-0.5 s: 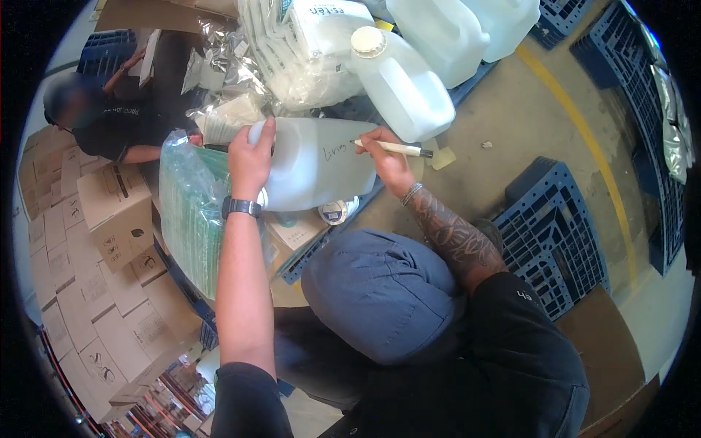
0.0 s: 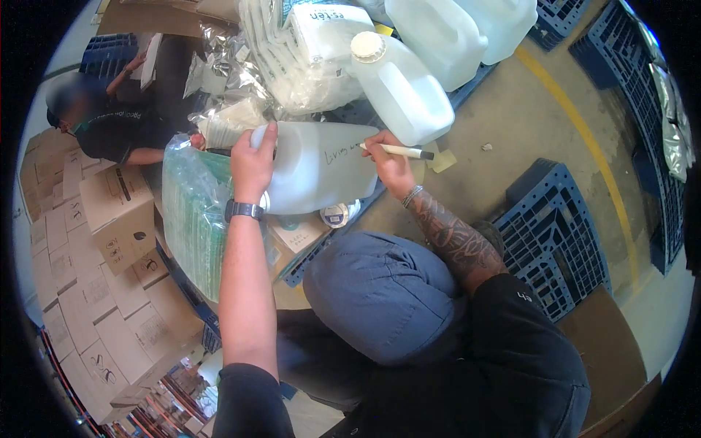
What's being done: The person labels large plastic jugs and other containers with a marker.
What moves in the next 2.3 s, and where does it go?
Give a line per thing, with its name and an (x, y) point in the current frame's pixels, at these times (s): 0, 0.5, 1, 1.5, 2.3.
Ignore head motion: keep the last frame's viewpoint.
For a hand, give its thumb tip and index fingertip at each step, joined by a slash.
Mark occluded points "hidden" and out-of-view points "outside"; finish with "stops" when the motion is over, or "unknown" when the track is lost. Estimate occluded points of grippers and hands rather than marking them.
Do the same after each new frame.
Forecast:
white marker with black end: (398, 150) (401, 148) (404, 149) (382, 168) (385, 171)
right hand: (369, 144)/(367, 148) (372, 143)/(369, 144) (374, 143)/(372, 147) (350, 165)/(350, 170) (353, 168)/(353, 166)

